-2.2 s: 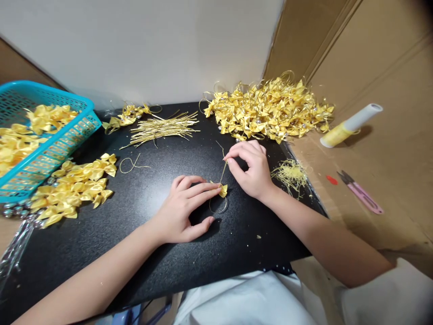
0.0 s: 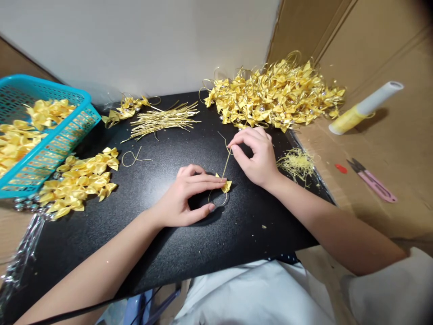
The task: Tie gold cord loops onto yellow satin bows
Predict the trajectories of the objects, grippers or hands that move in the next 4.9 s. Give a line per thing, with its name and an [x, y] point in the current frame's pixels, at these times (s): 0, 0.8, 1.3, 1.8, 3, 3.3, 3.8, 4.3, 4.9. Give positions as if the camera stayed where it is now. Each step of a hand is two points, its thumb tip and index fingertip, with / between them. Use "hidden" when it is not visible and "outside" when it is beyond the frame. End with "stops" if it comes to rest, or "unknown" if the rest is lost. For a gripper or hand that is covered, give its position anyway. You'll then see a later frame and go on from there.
left hand: [214, 205]/[227, 186] [221, 185]/[221, 188] [221, 185]/[222, 180] [221, 184]/[221, 186] [220, 185]/[220, 187] [219, 185]/[219, 187] [220, 185]/[219, 187] [218, 185]/[217, 188] [217, 185]/[216, 188]
right hand: [233, 144]/[230, 152] [232, 146]/[229, 152] [231, 145]/[229, 152] [234, 143]/[231, 150] [239, 145]/[233, 142] [219, 186]/[221, 181] [220, 181]/[224, 182] [222, 179]/[227, 180] [345, 163]/[351, 154]

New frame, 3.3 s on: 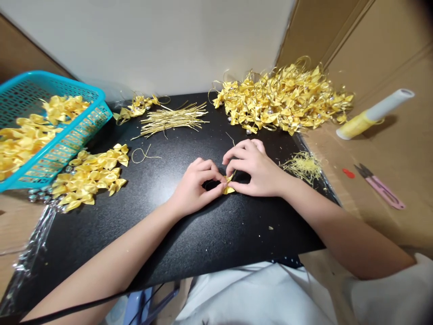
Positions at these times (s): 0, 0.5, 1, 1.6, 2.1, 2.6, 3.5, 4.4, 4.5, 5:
yellow satin bow with gold cord loop: [229, 185] [227, 186] [228, 186] [227, 186] [225, 187] [223, 188] [224, 188] [224, 186] [225, 186] [219, 181]
pink thread snips: [380, 187] [380, 187] [380, 187] [380, 187] [388, 185] [338, 174] [233, 190] [239, 185] [245, 180] [258, 161]
left hand: [227, 185]/[226, 186] [228, 185]/[227, 186] [226, 185]/[225, 188] [225, 184]/[224, 188] [221, 189]/[224, 185] [218, 186]/[220, 184] [217, 184]/[215, 188] stops
right hand: [227, 185]/[229, 181] [228, 180]/[232, 182] [230, 178]/[236, 180] [354, 168]/[360, 159] [383, 184]/[383, 190] [341, 174]/[345, 168] [238, 189]/[241, 192] [242, 184]/[244, 189] [247, 181]/[248, 183] [255, 164]/[257, 161]

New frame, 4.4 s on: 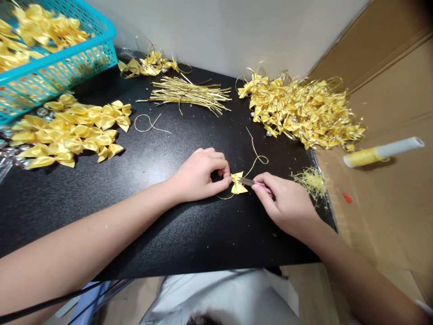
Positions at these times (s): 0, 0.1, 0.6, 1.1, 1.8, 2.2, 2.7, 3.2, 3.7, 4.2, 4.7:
yellow satin bow with gold cord loop: [237, 183] [238, 183] [236, 176] [239, 172] [253, 174] [250, 173] [248, 172] [247, 177] [250, 181] [249, 176] [247, 176]
pink thread snips: [259, 186] [267, 183] [276, 166] [292, 165] stops
left hand: [230, 179]/[225, 182] [230, 179]/[225, 182] [234, 178]/[227, 183] [246, 158]/[241, 164] [249, 181]/[241, 188] [247, 179]/[239, 191] [246, 176]/[235, 189] [244, 182]/[234, 195] [253, 180]/[234, 198] [247, 177]/[232, 195] [242, 178]/[239, 185]
right hand: [257, 186]/[255, 190] [264, 184]/[261, 185] [270, 167]/[270, 165] [247, 175]/[252, 177] [263, 170]/[260, 181] [262, 171]/[261, 183] [266, 177]/[269, 176] [253, 179]/[254, 191] [259, 180]/[260, 196] [256, 179]/[259, 193] [256, 175]/[260, 193]

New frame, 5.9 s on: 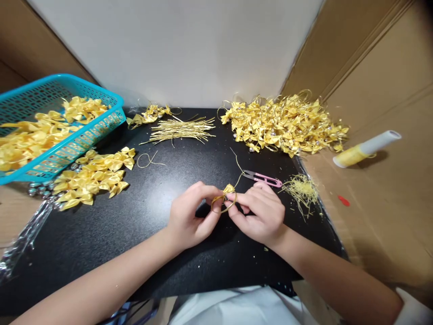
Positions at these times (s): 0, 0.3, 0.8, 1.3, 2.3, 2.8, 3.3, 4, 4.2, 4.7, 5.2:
yellow satin bow with gold cord loop: [227, 192] [224, 191] [221, 190] [223, 192] [220, 190] [222, 192] [222, 192] [224, 190] [228, 182] hidden hidden
pink thread snips: [263, 179] [263, 179] [263, 179] [256, 175] [242, 191] [241, 192] [265, 175] [251, 174] [256, 173] [316, 145] [364, 195]
left hand: [218, 203]/[223, 199] [218, 202]/[222, 198] [219, 194]/[218, 190] [220, 191]/[225, 185] [220, 191]/[227, 181] [222, 193]/[228, 183] [222, 190]/[227, 182] [221, 192]/[218, 188] [222, 192]/[220, 179] [219, 193]/[220, 190] [223, 196]/[224, 196]
right hand: [230, 199]/[228, 201] [233, 197]/[232, 204] [239, 188]/[238, 194] [258, 173]/[260, 178] [239, 193]/[237, 193] [237, 193]/[237, 197] [250, 177]/[248, 174] [232, 181]/[236, 188] [234, 176]/[242, 181] [304, 135]/[299, 149] [347, 192]/[344, 190]

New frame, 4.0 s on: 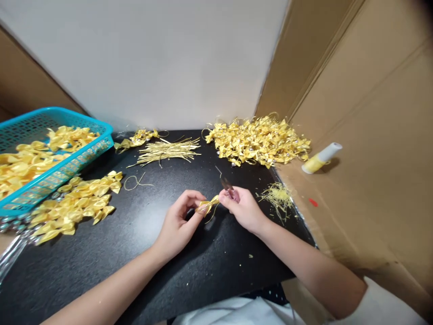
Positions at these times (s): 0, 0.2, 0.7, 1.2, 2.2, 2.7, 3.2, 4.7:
yellow satin bow with gold cord loop: [208, 204] [213, 196] hidden hidden hidden hidden hidden hidden
pink thread snips: [228, 188] [233, 186] [280, 159] [327, 197] hidden hidden [331, 202] [331, 202]
needle with yellow thread: [220, 172] [220, 172] [220, 172] [220, 172] [220, 172] [220, 172] [220, 172] [215, 198]
left hand: [206, 206]/[204, 203] [208, 206]/[205, 194] [205, 207]/[206, 204] [210, 210]/[211, 210] [208, 210]/[210, 214] [209, 211]/[212, 213] [209, 209]/[211, 202] [190, 201]/[195, 199]
right hand: [215, 195]/[220, 201] [217, 190]/[225, 194] [271, 151]/[271, 162] [316, 195]/[314, 193] [237, 109]/[239, 105] [244, 117]/[246, 113] [213, 205]/[208, 200] [213, 211]/[216, 212]

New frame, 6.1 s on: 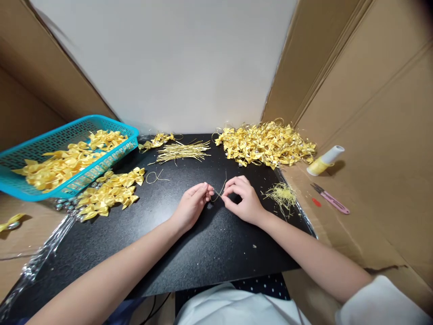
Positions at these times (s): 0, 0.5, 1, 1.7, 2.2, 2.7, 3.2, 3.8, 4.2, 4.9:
left hand: [210, 184]/[214, 192] [222, 198]/[225, 198] [224, 204]/[226, 207] [218, 196]/[219, 203] [214, 194]/[216, 203] [215, 197]/[214, 208] [214, 195]/[212, 203] [218, 193]/[216, 202] [219, 194]/[219, 204] [216, 194]/[215, 203]

